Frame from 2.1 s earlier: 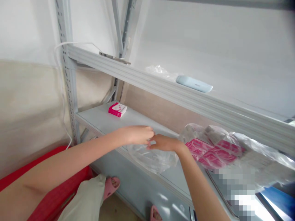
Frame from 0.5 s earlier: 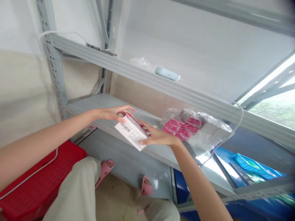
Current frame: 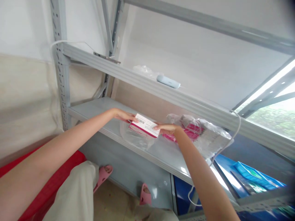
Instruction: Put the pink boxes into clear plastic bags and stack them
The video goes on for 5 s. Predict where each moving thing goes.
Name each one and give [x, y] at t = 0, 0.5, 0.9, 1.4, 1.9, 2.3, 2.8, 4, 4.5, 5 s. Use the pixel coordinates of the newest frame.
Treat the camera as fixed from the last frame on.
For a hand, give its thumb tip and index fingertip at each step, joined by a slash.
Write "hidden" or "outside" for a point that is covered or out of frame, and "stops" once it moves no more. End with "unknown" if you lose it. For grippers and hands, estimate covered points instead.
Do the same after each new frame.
pink and white box: [145, 126] [142, 129] [143, 127] [148, 124] [148, 129] [152, 132] [151, 132] [150, 133] stops
clear plastic bag: [137, 137] [137, 137] [139, 130] [145, 130] [148, 135] [151, 136] [149, 135] [151, 136] stops
left hand: [137, 124]/[142, 124] [138, 128]/[144, 122] [142, 138]/[146, 136] [142, 134]/[144, 135] [139, 134]/[141, 134] [146, 135]/[152, 128] unknown
right hand: [152, 130]/[145, 128] [149, 130]/[145, 125] [150, 128]/[148, 123] [154, 127]/[151, 121] [152, 133]/[150, 125] [153, 136]/[151, 125] [155, 135]/[153, 127] unknown

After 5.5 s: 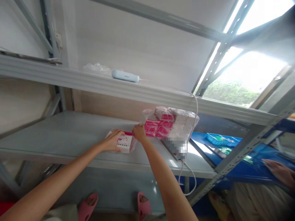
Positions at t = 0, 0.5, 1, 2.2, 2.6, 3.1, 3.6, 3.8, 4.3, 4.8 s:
left hand: [121, 152]/[125, 136] [119, 154]/[125, 138] [127, 149]/[128, 133] [125, 123]/[123, 123] [130, 122]/[129, 122] [127, 127]/[127, 126] [120, 124]/[120, 126] [129, 134]/[126, 124] [128, 132]/[126, 133] [129, 134]/[130, 134]
right hand: [135, 132]/[133, 132] [132, 131]/[129, 129] [137, 137]/[134, 132] [139, 118]/[137, 118] [124, 127]/[126, 123] [130, 124]/[125, 129] [132, 123]/[126, 128] [132, 122]/[127, 129] [129, 131]/[128, 137] [131, 132]/[127, 132]

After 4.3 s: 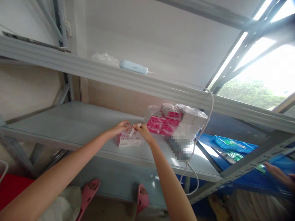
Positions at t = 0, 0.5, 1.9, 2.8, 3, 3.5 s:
pink and white box: [129, 139] [129, 139] [127, 147] [160, 112] stops
clear plastic bag: [129, 136] [128, 135] [125, 147] [159, 111] stops
left hand: [132, 126]/[130, 127] [133, 129]/[134, 128] [118, 151]/[119, 155] [151, 111]/[153, 114] [155, 115]/[154, 109] [144, 130]/[143, 121]
right hand: [134, 125]/[132, 131] [135, 127]/[132, 126] [137, 148]/[137, 140] [167, 119]/[167, 111] [166, 118]/[167, 111] [153, 135]/[150, 130]

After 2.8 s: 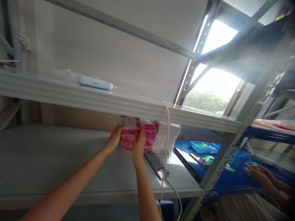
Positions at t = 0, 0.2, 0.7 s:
left hand: [121, 127]/[125, 130] [128, 130]/[127, 123] [118, 149]/[116, 139]
right hand: [138, 134]/[137, 125] [140, 132]/[140, 124] [127, 154]/[124, 148]

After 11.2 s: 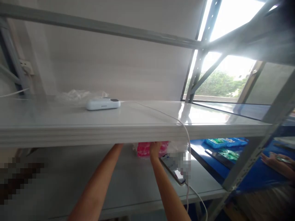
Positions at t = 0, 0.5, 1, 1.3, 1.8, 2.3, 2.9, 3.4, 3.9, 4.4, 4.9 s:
clear plastic bag: hidden hidden [104, 183] [98, 191] [102, 186] [103, 189] [103, 189] [100, 190] [103, 187] [106, 192] [107, 190]
right hand: [152, 140]/[153, 133] [150, 149]/[153, 144] [122, 188]/[125, 176] [102, 181]/[103, 176] [117, 179]/[115, 179] [116, 181]/[114, 179] [128, 185]/[128, 181] [102, 203]/[104, 202] [106, 214]/[105, 215] [120, 196]/[117, 194] [125, 183]/[122, 176]

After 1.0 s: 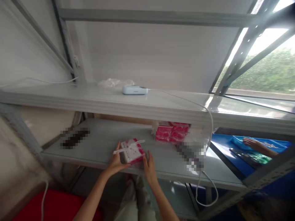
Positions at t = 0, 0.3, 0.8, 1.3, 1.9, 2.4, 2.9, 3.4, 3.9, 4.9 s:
clear plastic bag: [131, 150] [127, 154] [129, 152] [130, 153] [131, 153] [129, 153] [130, 153] [131, 157] [132, 156] [134, 156]
right hand: [144, 156]/[146, 150] [130, 148]/[130, 146] [141, 150]/[139, 149] [140, 151]/[138, 149] [149, 155]/[149, 153] [131, 160]/[131, 161] [133, 168]/[132, 169] [143, 161]/[140, 160] [146, 154]/[144, 149] [136, 140]/[136, 142]

